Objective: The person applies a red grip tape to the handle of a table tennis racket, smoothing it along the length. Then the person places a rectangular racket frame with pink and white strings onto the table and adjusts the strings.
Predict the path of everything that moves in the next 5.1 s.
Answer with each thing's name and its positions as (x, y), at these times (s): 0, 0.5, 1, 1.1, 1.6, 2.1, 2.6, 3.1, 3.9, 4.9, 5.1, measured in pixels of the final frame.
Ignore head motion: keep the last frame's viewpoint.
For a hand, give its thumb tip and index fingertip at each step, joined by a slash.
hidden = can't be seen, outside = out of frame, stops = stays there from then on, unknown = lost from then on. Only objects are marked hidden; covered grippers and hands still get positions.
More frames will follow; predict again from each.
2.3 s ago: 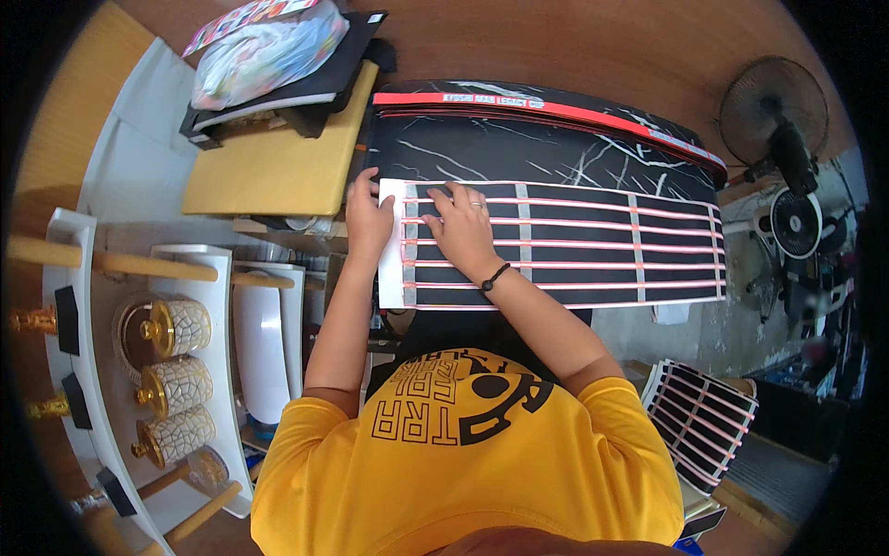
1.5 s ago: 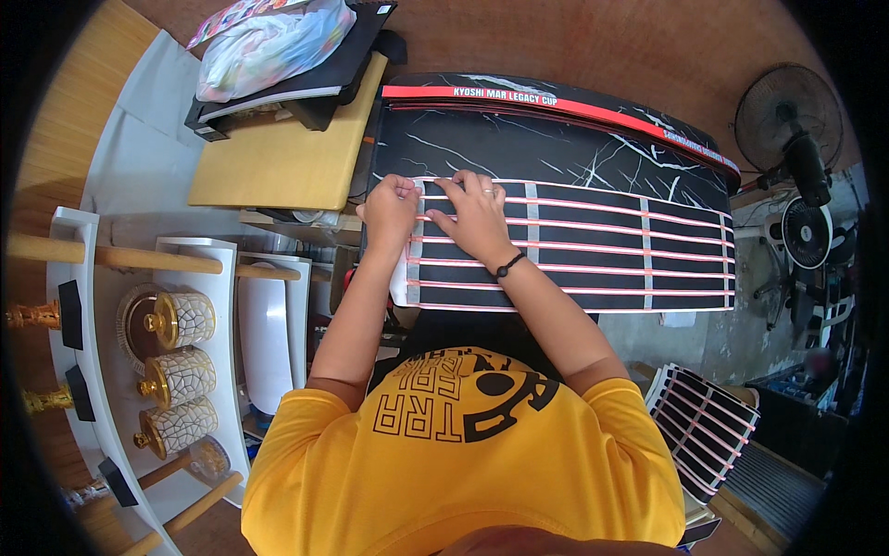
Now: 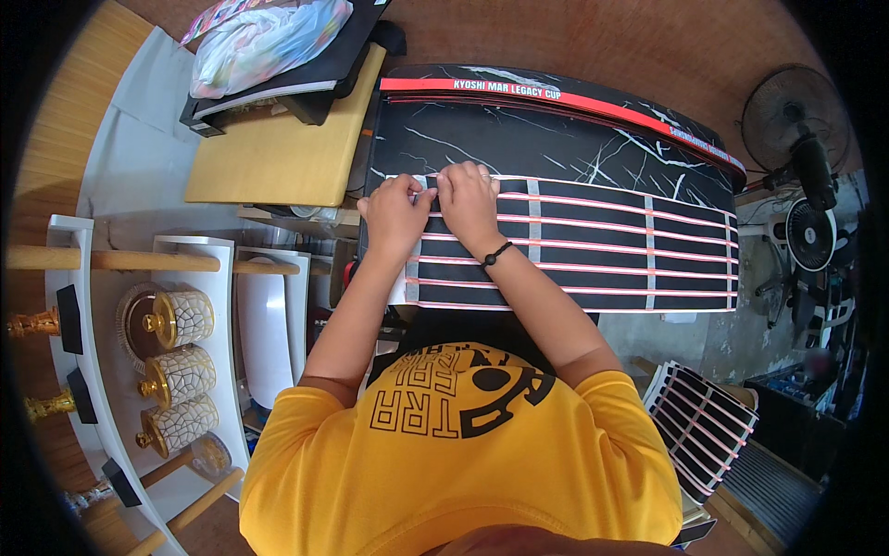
left hand: (431, 193)/(416, 193) (408, 174)/(400, 168) (426, 185)/(416, 181) (427, 184)/(418, 181) (419, 181)/(411, 182) (413, 179)/(403, 175) (417, 183)/(413, 177) (422, 186)/(411, 182) (410, 169)/(402, 167) (421, 198)/(405, 173) (424, 199)/(406, 176)
right hand: (441, 178)/(446, 179) (426, 191)/(436, 185) (418, 193)/(431, 190) (420, 193)/(430, 191) (421, 196)/(427, 195) (418, 194)/(426, 189) (423, 190)/(429, 189) (422, 196)/(429, 194) (424, 193)/(427, 191) (430, 191)/(428, 182) (433, 188)/(434, 182)

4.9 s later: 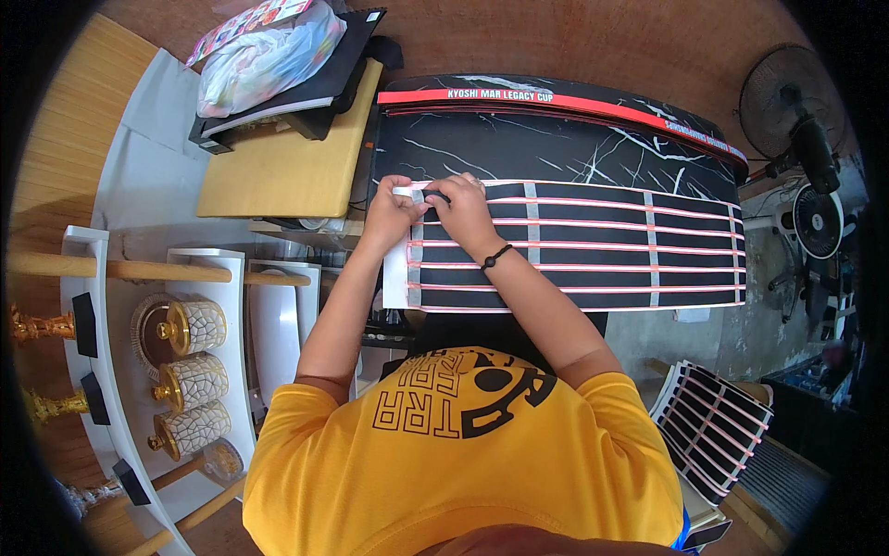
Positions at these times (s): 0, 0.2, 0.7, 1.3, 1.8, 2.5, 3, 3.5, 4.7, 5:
strip of translucent tape with red marks: (414, 247) (415, 248) (415, 251) (415, 254) (413, 251) (378, 261) (343, 286) (260, 336) hidden hidden
left hand: (423, 206)/(407, 183) (426, 207)/(408, 185) (426, 210)/(420, 187) (410, 221)/(407, 218) (380, 227)/(375, 223) (316, 256)/(312, 252) (276, 284)/(270, 280) (225, 338)/(221, 331) (358, 405)/(356, 413) (391, 463)/(390, 469)
right hand: (430, 199)/(429, 190) (433, 196)/(434, 190) (436, 184)/(438, 171) (429, 198)/(432, 198) (421, 222)/(423, 218) (415, 256)/(437, 239) (411, 246)/(433, 234) (410, 237)/(430, 231) (434, 216)/(443, 214) (438, 207)/(447, 208)

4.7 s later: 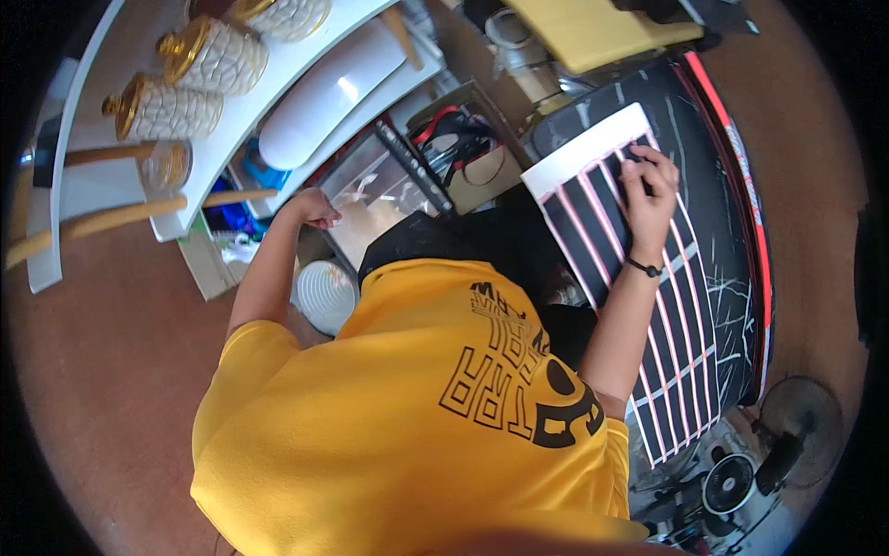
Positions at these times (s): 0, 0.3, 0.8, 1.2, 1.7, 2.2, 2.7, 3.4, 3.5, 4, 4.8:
white transfer paper sheet with black lanyard strips: (645, 271) (645, 271) (645, 271) (645, 271) (645, 271) (645, 271) (647, 300) (653, 300) (664, 298) (661, 257) (654, 255)
left hand: (347, 207)/(337, 212) (312, 274)/(307, 279) (283, 297)/(288, 305) (285, 296)/(286, 305) (343, 169)/(336, 174) (639, 192)/(658, 162) (613, 148)/(622, 110) (590, 157)/(616, 110) (612, 141)/(646, 99) (532, 63)/(541, 33) (637, 117)/(653, 113)
right hand: (624, 164)/(628, 171) (631, 163)/(633, 171) (637, 162)/(636, 174) (638, 162)/(638, 174) (653, 163)/(649, 165) (711, 190)/(700, 178) (678, 319)/(696, 313) (678, 313)/(697, 309) (683, 305)/(701, 303) (665, 222)/(686, 220) (639, 147)/(661, 147)

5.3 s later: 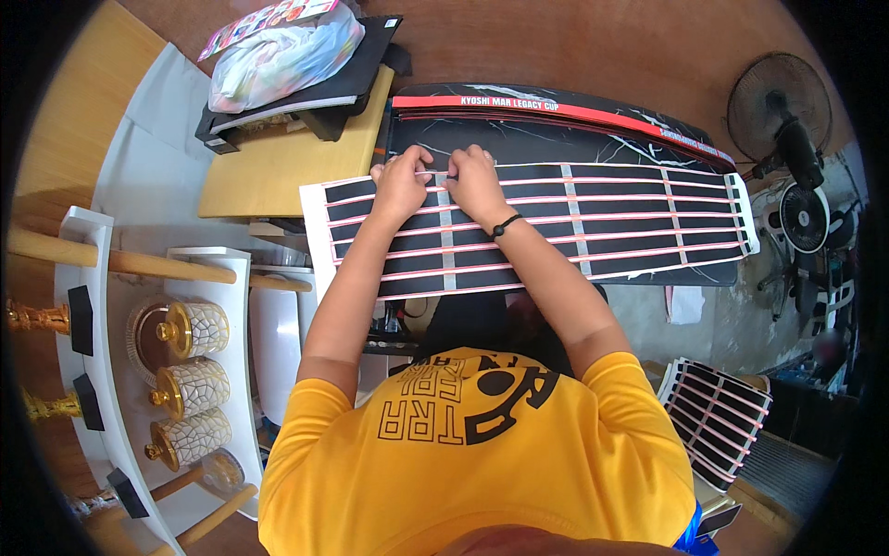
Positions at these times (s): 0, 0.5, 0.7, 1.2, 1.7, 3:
left hand: (426, 177)/(427, 163) (437, 175)/(433, 170) (442, 173)/(438, 170) (444, 181)/(441, 174) (438, 170)/(434, 168) (434, 123)/(441, 118)
right hand: (449, 181)/(454, 171) (442, 181)/(454, 175) (444, 182)/(452, 178) (445, 184)/(452, 183) (444, 184)/(450, 184) (444, 201)/(462, 141)

